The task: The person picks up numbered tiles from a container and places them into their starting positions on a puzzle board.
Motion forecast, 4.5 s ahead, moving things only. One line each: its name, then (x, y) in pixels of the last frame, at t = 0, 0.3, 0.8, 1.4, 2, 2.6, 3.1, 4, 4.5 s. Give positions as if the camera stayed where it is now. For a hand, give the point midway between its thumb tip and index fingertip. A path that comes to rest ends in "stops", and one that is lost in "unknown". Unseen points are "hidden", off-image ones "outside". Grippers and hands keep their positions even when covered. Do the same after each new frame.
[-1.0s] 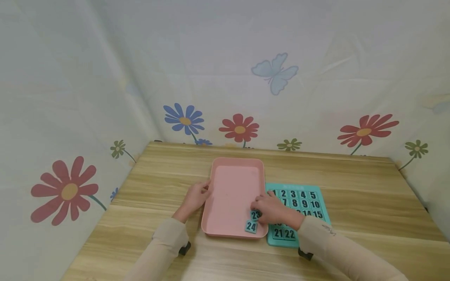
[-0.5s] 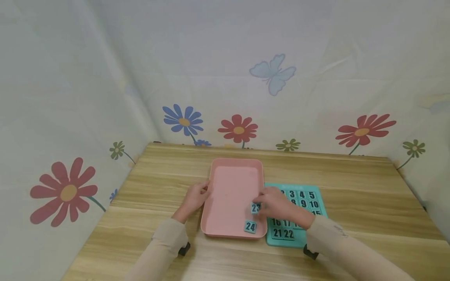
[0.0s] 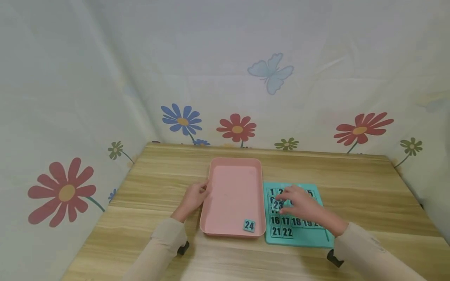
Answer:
teal number tile 23: (278, 205) (292, 216) (299, 231) stops
teal number tile 24: (249, 226) (249, 226) (249, 226) (249, 226) (249, 226) (249, 226) (249, 225) (248, 220) (265, 207)
right hand: (271, 205) (284, 214) (291, 229) (292, 231) (281, 220) (253, 214) (244, 223) (244, 218) (259, 207)

